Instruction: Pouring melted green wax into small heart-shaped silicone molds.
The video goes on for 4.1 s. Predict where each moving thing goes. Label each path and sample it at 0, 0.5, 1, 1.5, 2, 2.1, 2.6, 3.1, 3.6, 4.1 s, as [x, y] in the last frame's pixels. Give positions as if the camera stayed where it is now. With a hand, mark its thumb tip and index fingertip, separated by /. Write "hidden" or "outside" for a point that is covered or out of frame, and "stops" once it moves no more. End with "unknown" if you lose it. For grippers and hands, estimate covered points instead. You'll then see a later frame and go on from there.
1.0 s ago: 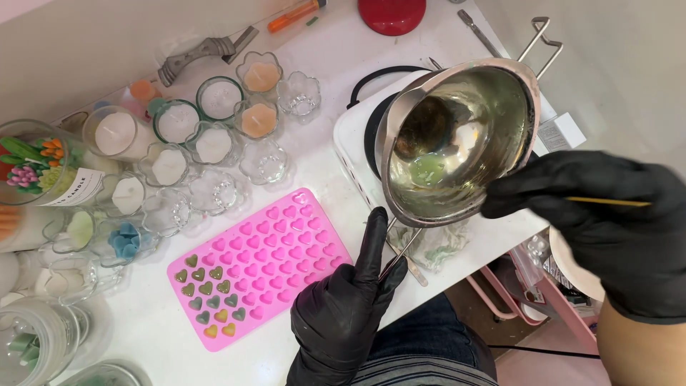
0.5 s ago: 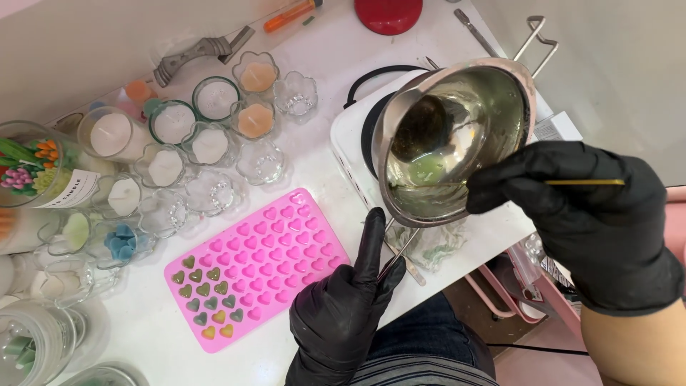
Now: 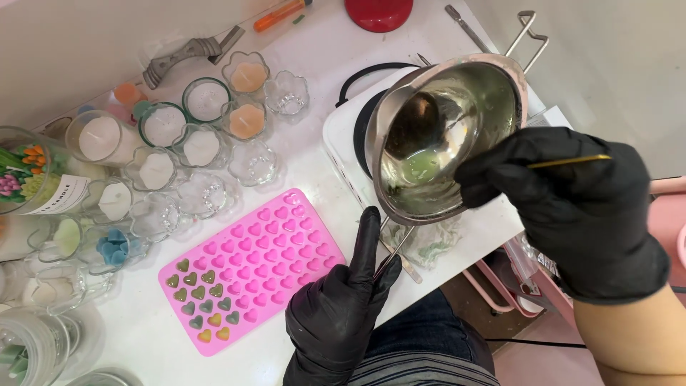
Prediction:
stainless steel melting pot: [446, 139] [445, 139] [449, 133] [420, 105] [411, 100] [411, 103] [402, 78] stops
long gold stirring spoon: [509, 170] [510, 166] [528, 168] [513, 145] [503, 126] [501, 126] [430, 107] stops
left hand: [391, 254]/[368, 215] [390, 254]/[368, 215] [396, 254]/[372, 213] [397, 252]/[353, 194] [393, 254]/[352, 185] [394, 258]/[351, 180] [225, 310]/[219, 266] [341, 323]/[270, 293] [332, 327]/[280, 298] [325, 325]/[274, 298]
right hand: [508, 169]/[497, 162] [505, 166]/[498, 170] [557, 146]/[535, 157] [539, 125]/[526, 131] [510, 110]/[507, 106] [501, 117]/[500, 111] [568, 103]/[557, 96] [586, 206]/[570, 201] [341, 303]/[315, 271] [337, 299]/[319, 279]

